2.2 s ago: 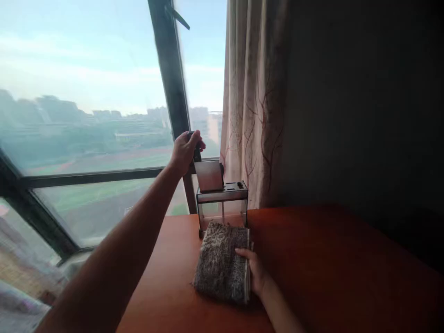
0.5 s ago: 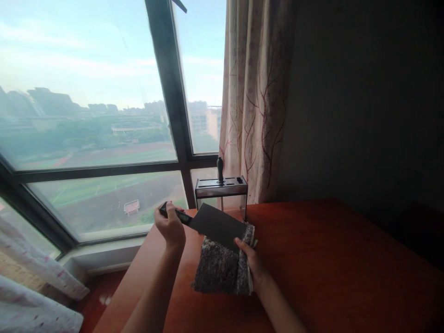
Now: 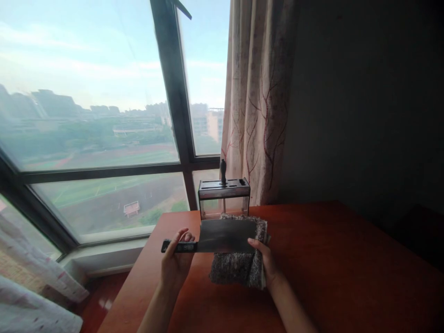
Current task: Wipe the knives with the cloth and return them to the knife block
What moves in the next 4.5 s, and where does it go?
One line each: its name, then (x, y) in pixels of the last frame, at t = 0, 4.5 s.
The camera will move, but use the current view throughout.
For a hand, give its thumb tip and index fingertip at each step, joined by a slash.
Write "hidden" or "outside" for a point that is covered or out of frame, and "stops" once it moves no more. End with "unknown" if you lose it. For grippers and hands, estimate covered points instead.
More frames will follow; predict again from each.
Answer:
cleaver with black handle: (214, 237) (235, 240)
left hand: (181, 235)/(185, 230) (204, 239)/(209, 242)
right hand: (248, 240)/(237, 235) (266, 235)/(253, 232)

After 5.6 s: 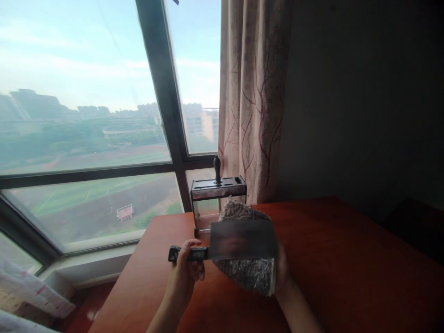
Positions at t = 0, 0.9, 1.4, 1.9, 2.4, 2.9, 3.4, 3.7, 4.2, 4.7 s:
cleaver with black handle: (228, 241) (222, 239) (224, 238) (223, 238) (215, 245) (223, 243) (184, 273) (220, 247) (220, 243) (219, 236)
folded gray mottled cloth: (246, 264) (260, 252) (266, 250) (287, 227) (241, 236) (252, 242) (224, 256) (249, 232) (248, 233) hidden
left hand: (191, 243)/(199, 244) (192, 246)/(200, 240) (194, 246)/(202, 242) (193, 245)/(201, 244) (192, 256)/(200, 252) (196, 256)/(202, 251) (205, 263)/(209, 251) (202, 260)/(211, 254) (196, 257)/(205, 250) (195, 255)/(203, 247)
right hand: (268, 233)/(251, 229) (260, 232)/(251, 226) (266, 230)/(258, 226) (272, 241)/(276, 229) (248, 264)/(242, 235) (246, 265)/(251, 239) (223, 287)/(216, 254) (248, 259)/(244, 230) (251, 258)/(249, 231) unknown

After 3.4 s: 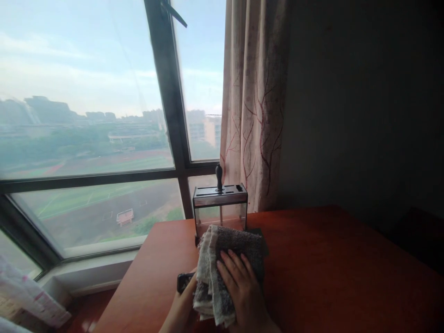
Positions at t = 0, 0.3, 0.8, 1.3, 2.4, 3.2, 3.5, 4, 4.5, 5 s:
cleaver with black handle: (185, 282) (221, 256) (221, 252) (220, 244) (180, 280) (181, 280) (192, 283) (192, 281) (224, 261) (212, 272)
folded gray mottled cloth: (225, 265) (250, 241) (249, 242) hidden (225, 267) (226, 267) (239, 254) (239, 253) (254, 243) (247, 248)
left hand: (206, 272)/(210, 260) (203, 269)/(212, 262) (196, 266)/(206, 259) (195, 264)/(204, 256) (201, 266)/(211, 259) (203, 265)/(210, 260) (212, 273)/(218, 266) (211, 272)/(216, 263) (210, 275)/(217, 266) (206, 269)/(215, 261)
right hand: (224, 298)/(217, 263) (249, 269)/(246, 239) (252, 268)/(250, 240) unknown

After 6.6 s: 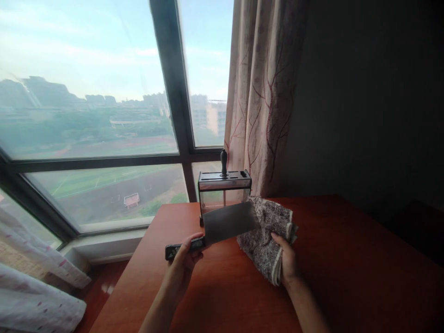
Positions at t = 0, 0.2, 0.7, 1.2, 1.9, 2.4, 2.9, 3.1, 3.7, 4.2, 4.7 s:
cleaver with black handle: (219, 227) (224, 230) (220, 222) (231, 225) (228, 220) (232, 222) (230, 220) stops
folded gray mottled cloth: hidden (272, 237) (262, 246) (261, 246) (255, 241) (249, 249) (256, 243) (260, 242) (260, 238) (264, 240) (260, 239)
left hand: (192, 239)/(200, 236) (196, 241)/(203, 238) (192, 239)/(199, 233) (208, 243)/(220, 250) (204, 243)/(217, 252) (209, 247)/(218, 257) (205, 248)/(218, 257) (209, 250)/(222, 258) (207, 248)/(221, 256) (208, 250)/(222, 257) (205, 246)/(219, 251)

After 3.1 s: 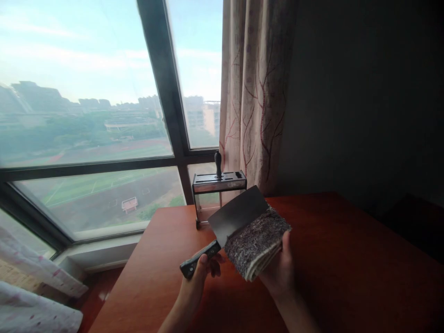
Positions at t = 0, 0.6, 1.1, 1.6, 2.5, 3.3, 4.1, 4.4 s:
cleaver with black handle: (227, 220) (226, 219) (228, 222) (225, 221) (229, 223) (229, 222) (245, 231) (236, 230)
folded gray mottled cloth: (256, 242) (256, 239) (260, 240) (256, 240) (254, 242) (252, 239) (273, 231) (265, 232)
left hand: (205, 254)/(218, 260) (203, 252)/(218, 259) (204, 253)/(219, 260) (201, 249)/(215, 253) (207, 251)/(222, 257) (212, 254)/(221, 254) (219, 258)/(226, 251) (211, 254)/(219, 245)
right hand: (283, 231)/(261, 223) (286, 228)/(268, 220) (280, 228)/(263, 219) (280, 231)/(267, 223) (263, 228)/(248, 223) (260, 229)/(247, 227) (282, 223)/(272, 218) (271, 225)/(266, 219)

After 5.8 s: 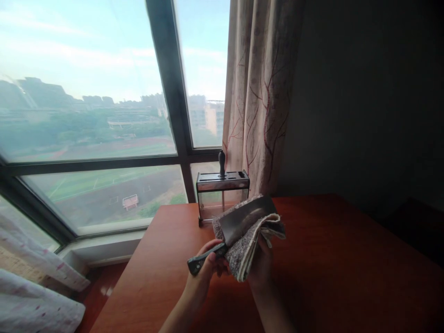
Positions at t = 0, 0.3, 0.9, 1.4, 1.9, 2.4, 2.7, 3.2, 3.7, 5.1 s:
cleaver with black handle: (236, 226) (239, 225) (243, 227) (232, 218) (239, 223) (241, 228) (228, 225) (224, 227) (228, 228) (246, 229)
folded gray mottled cloth: (253, 240) (251, 238) (259, 235) (233, 239) (253, 231) (275, 228) (258, 231) (269, 226) (271, 228) (274, 230)
left hand: (214, 252)/(219, 243) (223, 257)/(225, 266) (231, 262)/(228, 268) (222, 255)/(218, 269) (225, 255)/(222, 274) (215, 251)/(222, 242) (203, 244)/(212, 238) (196, 240)/(204, 238) (198, 242)/(206, 237) (218, 255)/(214, 229)
right hand: (257, 232)/(249, 226) (253, 232)/(249, 227) (261, 229)/(257, 224) (232, 238)/(231, 233) (254, 225)/(251, 218) (279, 223)/(276, 217) (255, 228)/(253, 221) (276, 226)/(272, 217) (281, 227)/(273, 219) (278, 226)/(275, 219)

